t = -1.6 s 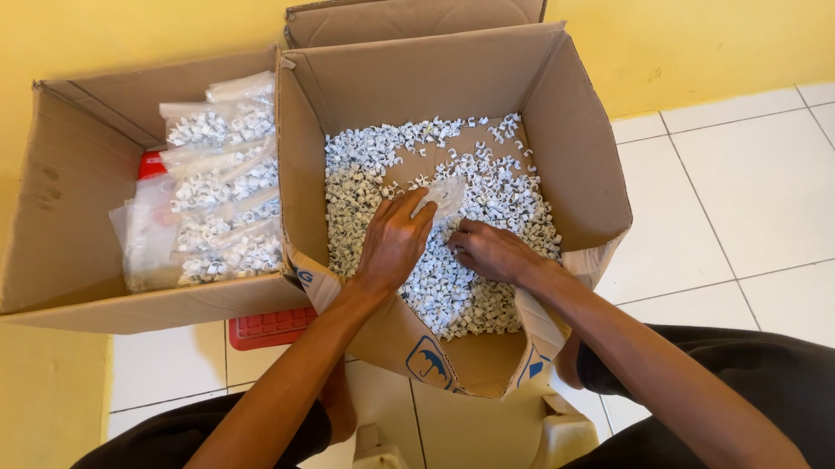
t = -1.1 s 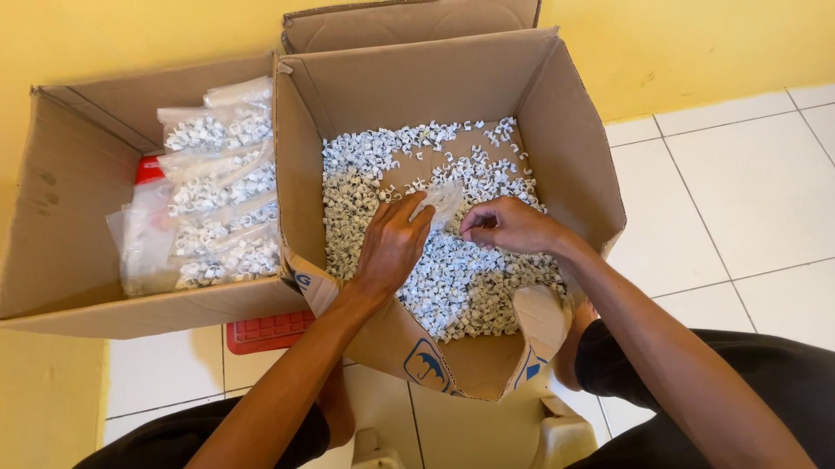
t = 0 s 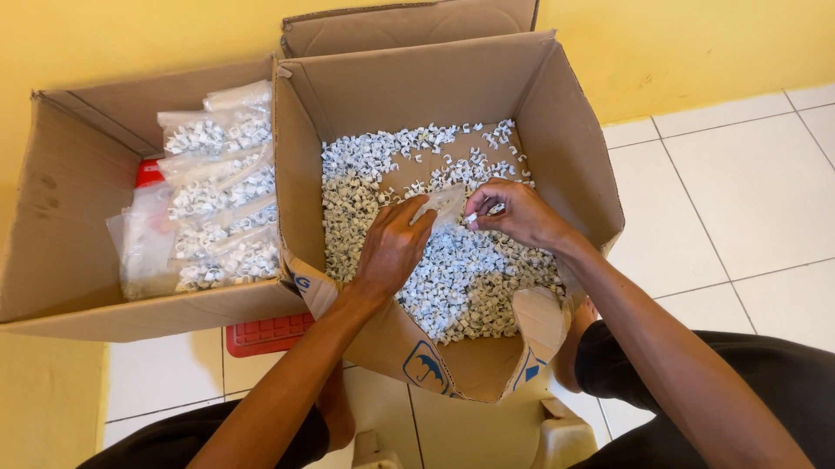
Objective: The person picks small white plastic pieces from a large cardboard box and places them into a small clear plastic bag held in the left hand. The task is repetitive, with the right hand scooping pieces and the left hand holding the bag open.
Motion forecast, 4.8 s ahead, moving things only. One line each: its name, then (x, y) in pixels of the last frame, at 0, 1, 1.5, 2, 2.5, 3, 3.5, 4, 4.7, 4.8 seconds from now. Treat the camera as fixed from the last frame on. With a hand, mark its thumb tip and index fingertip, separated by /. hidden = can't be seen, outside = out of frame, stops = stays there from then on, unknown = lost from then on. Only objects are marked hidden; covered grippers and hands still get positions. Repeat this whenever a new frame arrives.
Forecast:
right hand: (471, 229)/(466, 216) (481, 244)/(463, 219) (472, 258)/(464, 242) (478, 236)/(473, 232) (472, 223)/(460, 231) (472, 206)/(467, 204) (487, 267)/(483, 251) (465, 242)/(444, 233) (470, 241)/(466, 233) (471, 236)/(465, 233)

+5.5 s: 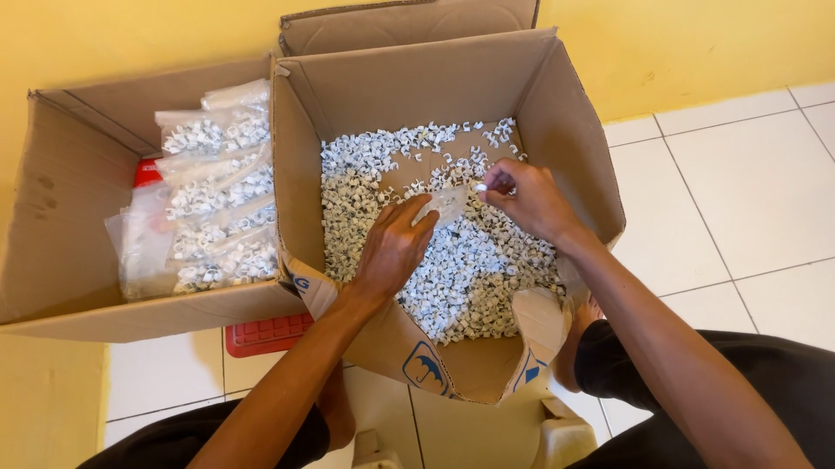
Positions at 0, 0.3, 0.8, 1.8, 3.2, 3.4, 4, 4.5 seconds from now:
small white plastic clip: hidden hidden hidden hidden (450, 226) (448, 222) (459, 204) hidden
left hand: (429, 226)/(438, 218) (431, 227)/(440, 220) (436, 234)/(443, 236) (427, 225)/(435, 224) (434, 231)/(446, 230) (433, 230)/(444, 228) (438, 232)/(451, 229) (429, 227)/(436, 223)
right hand: (481, 204)/(481, 191) (459, 204)/(461, 206) (469, 201)/(465, 200) (497, 230)/(492, 232) (458, 227)/(449, 219) (458, 226)/(447, 219) (462, 212)/(454, 197) (486, 198)/(482, 191)

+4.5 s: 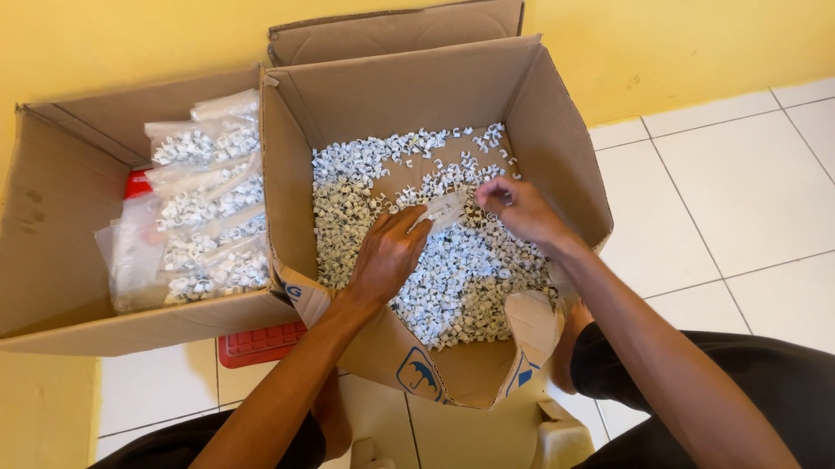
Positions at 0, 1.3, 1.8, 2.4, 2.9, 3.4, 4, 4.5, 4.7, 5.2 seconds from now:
small white plastic clip: hidden hidden hidden (465, 227) (469, 196) hidden hidden hidden hidden hidden
right hand: (480, 203)/(475, 196) (464, 258)/(456, 254) (464, 243)/(459, 242) (466, 236)/(457, 225) (466, 208)/(467, 198) (459, 210)/(460, 217) (486, 220)/(474, 213) (464, 248)/(461, 247) (470, 246)/(460, 239) (447, 257)/(445, 248)

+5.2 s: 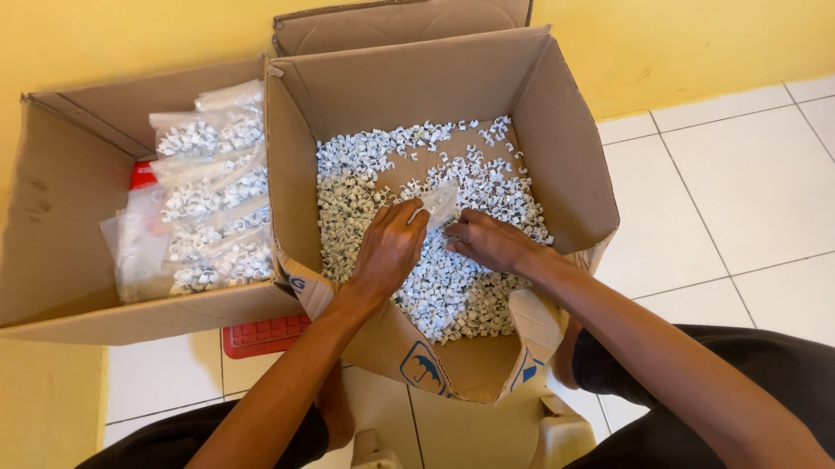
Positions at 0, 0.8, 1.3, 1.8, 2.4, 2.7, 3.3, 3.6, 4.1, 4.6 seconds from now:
small white plastic clip: hidden (459, 234) (472, 205) hidden hidden hidden hidden hidden hidden hidden
small white plastic clip: hidden hidden hidden hidden hidden hidden (480, 216) (476, 216) (463, 199) hidden
left hand: (422, 223)/(428, 218) (422, 224)/(428, 218) (422, 225)/(429, 220) (429, 227)/(434, 228) (429, 225)/(436, 223) (429, 224)/(435, 221) (430, 225)/(437, 223) (431, 227)/(438, 224) (435, 231)/(445, 228) (427, 225)/(434, 219)
right hand: (451, 251)/(449, 241) (464, 244)/(462, 237) (472, 219)/(468, 209) (456, 196)/(461, 205) (510, 229)/(506, 226) (512, 234)/(510, 233) (482, 226)/(478, 216) (477, 229)/(473, 218) (466, 209)/(459, 193) (477, 171)/(473, 191)

